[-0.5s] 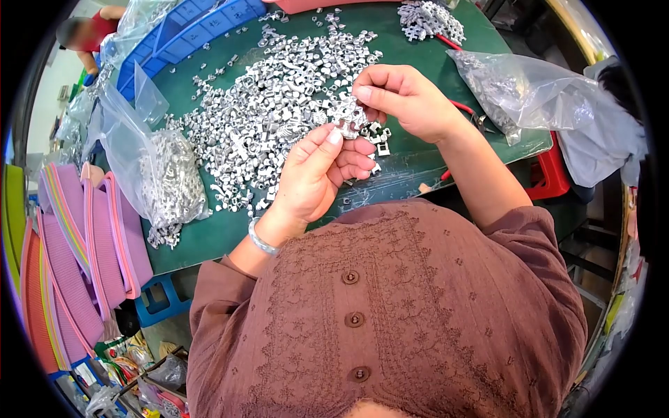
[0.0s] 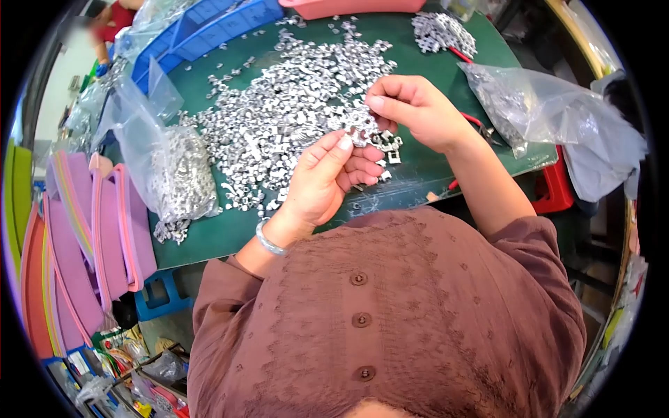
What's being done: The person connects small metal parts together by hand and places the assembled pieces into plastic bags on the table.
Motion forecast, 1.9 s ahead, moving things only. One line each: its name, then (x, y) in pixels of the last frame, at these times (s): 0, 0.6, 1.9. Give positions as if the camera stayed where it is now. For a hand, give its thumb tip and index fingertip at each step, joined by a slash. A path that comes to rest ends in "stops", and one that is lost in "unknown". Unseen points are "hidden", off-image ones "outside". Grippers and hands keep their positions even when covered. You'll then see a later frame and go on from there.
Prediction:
cluster of small metal parts: (361, 127) (105, 87) hidden
left hand: (342, 139)/(364, 137) (98, 96)/(100, 99) (442, 103)/(435, 83)
right hand: (372, 100)/(370, 111) (427, 105)/(423, 104) (618, 181)/(610, 160)

